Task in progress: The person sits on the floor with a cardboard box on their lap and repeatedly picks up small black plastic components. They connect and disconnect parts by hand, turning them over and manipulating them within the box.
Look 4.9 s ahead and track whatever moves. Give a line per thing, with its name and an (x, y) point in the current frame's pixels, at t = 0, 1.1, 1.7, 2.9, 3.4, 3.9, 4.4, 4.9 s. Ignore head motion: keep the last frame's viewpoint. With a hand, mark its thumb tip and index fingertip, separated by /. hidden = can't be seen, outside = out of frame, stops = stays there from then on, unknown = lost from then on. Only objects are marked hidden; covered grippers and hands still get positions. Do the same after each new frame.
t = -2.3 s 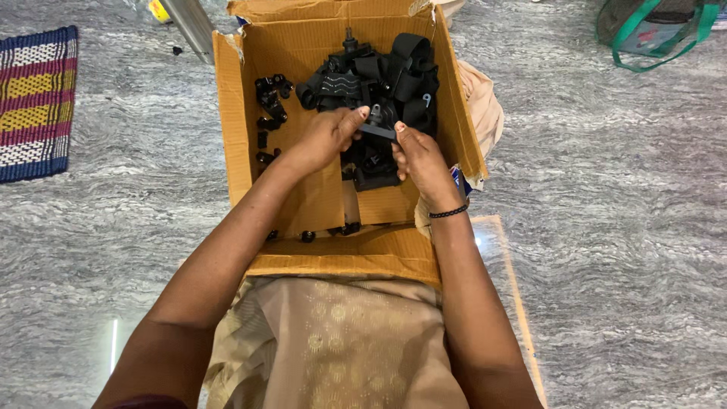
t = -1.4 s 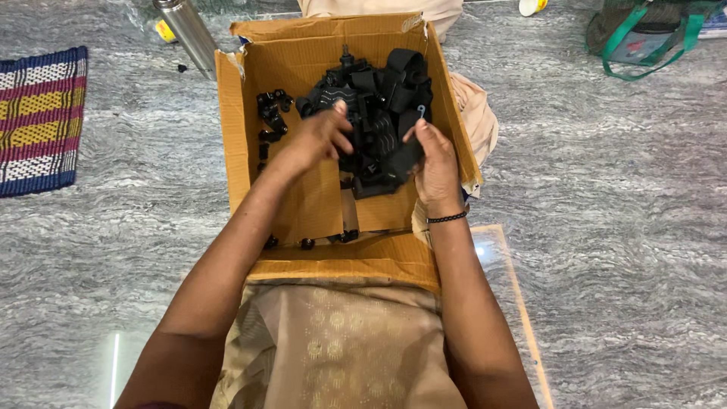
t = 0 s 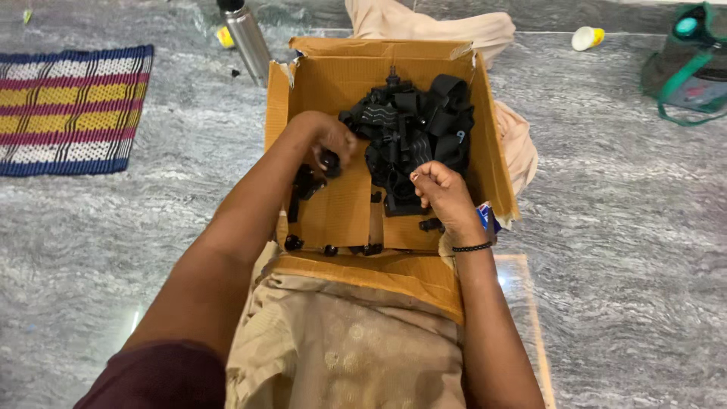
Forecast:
black plastic mount link: (328, 160) (386, 139) (383, 133) (405, 156) (398, 150) (396, 148) (362, 121) (301, 119)
left hand: (347, 174)/(346, 164) (400, 152)/(407, 136) (402, 139)/(406, 130) (399, 160)/(409, 143) (397, 152)/(404, 134) (395, 150)/(403, 133) (368, 130)/(368, 109) (331, 186)/(319, 164)
right hand: (414, 173)/(413, 181) (403, 182)/(393, 188) (410, 176)/(390, 161) (421, 161)/(413, 162) (424, 173)/(416, 166) (422, 179)/(416, 165) (419, 177)/(415, 176) (418, 179)/(412, 179)

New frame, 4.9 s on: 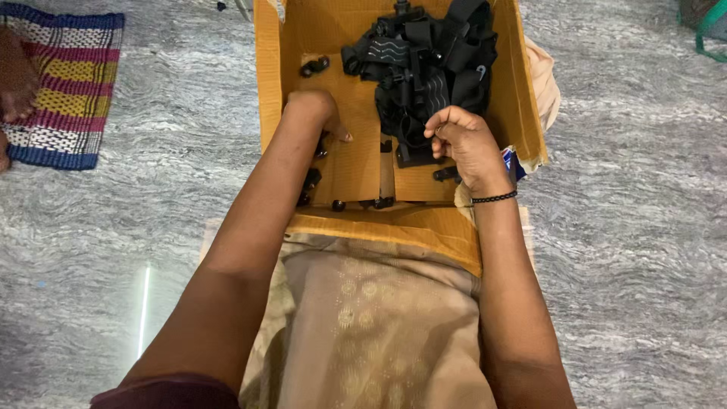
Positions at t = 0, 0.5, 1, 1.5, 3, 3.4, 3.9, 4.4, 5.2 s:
black plastic mount connector: hidden (360, 134) (401, 119) (404, 118) (408, 106) stops
left hand: (342, 138)/(329, 115) (367, 149)/(367, 136) (400, 126)/(401, 106) (407, 120)/(408, 103) (412, 105)/(409, 101) (413, 108)/(410, 101) (413, 110)/(410, 103) stops
right hand: (439, 129)/(433, 128) (436, 130)/(429, 127) (419, 136)/(412, 118) (415, 136)/(413, 120) (439, 105)/(423, 118) (426, 116)/(422, 117) (425, 117)/(421, 117) (422, 129)/(419, 113) (417, 127)/(417, 123)

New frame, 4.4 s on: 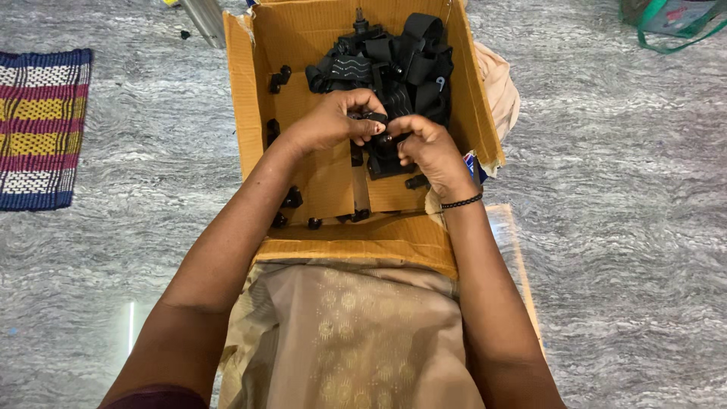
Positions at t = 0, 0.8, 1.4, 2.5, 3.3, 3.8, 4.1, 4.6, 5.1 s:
black plastic mount connector: (379, 126) (379, 126) (377, 129) (355, 87) (393, 126) (388, 130) (388, 125) (385, 123) (386, 119)
left hand: (382, 127)/(380, 120) (383, 129)/(382, 123) (383, 128)/(382, 125) (357, 93)/(358, 73) (381, 135)/(392, 99) (379, 120)/(379, 118) (377, 118)/(382, 114) (377, 109)/(384, 115) (379, 128)/(387, 114)
right hand: (393, 144)/(389, 128) (388, 142)/(388, 138) (390, 144)/(389, 148) (394, 140)/(389, 135) (395, 132)/(394, 115) stops

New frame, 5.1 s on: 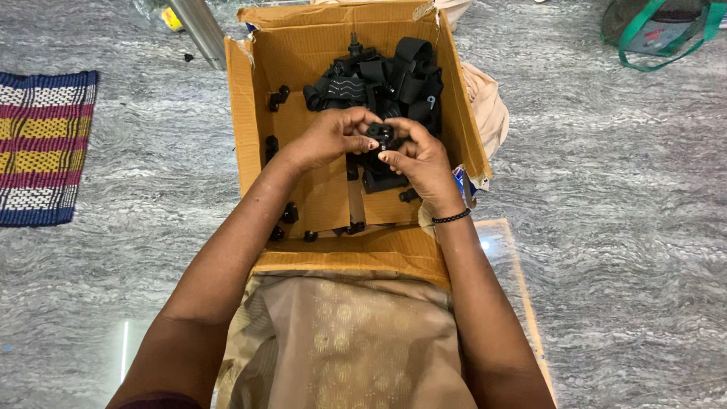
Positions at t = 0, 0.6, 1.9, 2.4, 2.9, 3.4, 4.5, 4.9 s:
black plastic mount connector: (381, 135) (380, 137) (285, 96) stops
short black plastic adapter: hidden hidden hidden hidden hidden hidden (364, 143) (346, 134)
left hand: (374, 144)/(382, 130) (377, 149)/(380, 130) (306, 161)/(298, 143) (316, 196)/(317, 186) (362, 158)/(365, 145) (330, 142)/(328, 137) (363, 156)/(372, 137) (358, 147)/(357, 130)
right hand: (383, 155)/(387, 126) (384, 154)/(386, 130) (392, 153)/(387, 142) (394, 152)/(389, 144) (386, 165)/(376, 147) (392, 155)/(391, 149) (391, 157)/(389, 146) (391, 161)/(396, 152)

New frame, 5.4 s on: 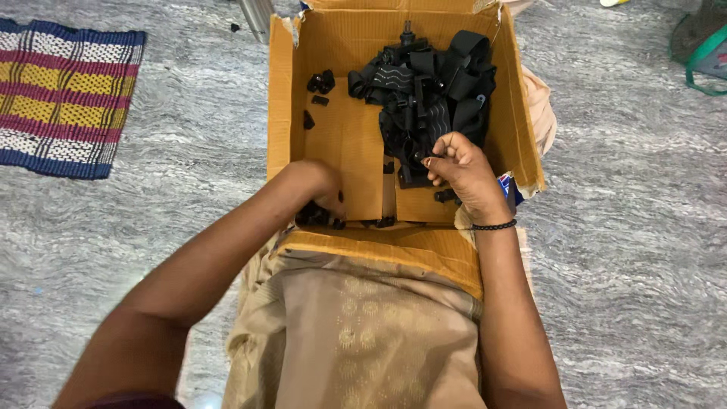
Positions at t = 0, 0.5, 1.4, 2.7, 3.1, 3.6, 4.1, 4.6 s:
black plastic buckle mount: hidden (369, 207) (408, 136) (410, 128) (414, 133) (392, 101) (423, 129) (424, 134)
left hand: (344, 221)/(330, 202) (375, 224)/(369, 221) (413, 123)/(415, 144) (410, 143)/(412, 123) (407, 144)/(406, 127) (397, 108)/(390, 100) (410, 142)/(419, 119) (411, 145)/(417, 123)
right hand: (425, 160)/(434, 153) (426, 160)/(433, 153) (428, 144)/(420, 128) (428, 147)/(418, 145) (428, 142)/(424, 132) (456, 125)/(450, 130) (441, 133)/(436, 128) (442, 133)/(440, 127)

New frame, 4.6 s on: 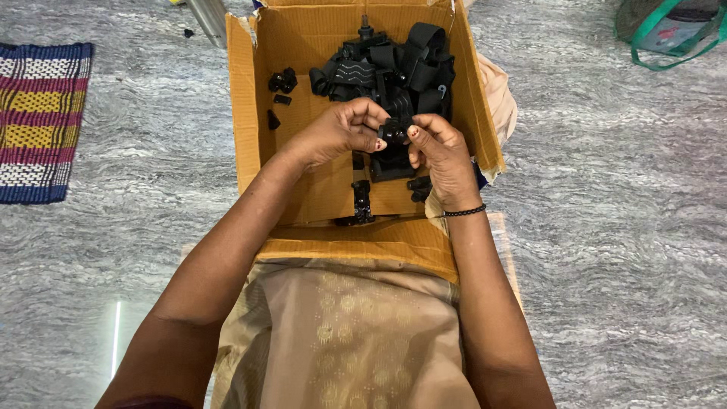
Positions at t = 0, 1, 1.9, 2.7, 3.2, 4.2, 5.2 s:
black plastic buckle clip: (361, 197) (361, 197) (361, 197) (361, 197) hidden hidden (408, 203)
left hand: (382, 143)/(387, 122) (379, 136)/(388, 120) (324, 112)/(323, 71) (357, 137)/(371, 122) (297, 234)/(293, 230) (366, 225)/(365, 221) (401, 202)/(398, 209)
right hand: (411, 129)/(409, 124) (399, 142)/(401, 133) (400, 133)/(394, 141) (395, 143)/(393, 144) (402, 145)/(401, 151) (399, 152)/(399, 152) (405, 143)/(404, 145)

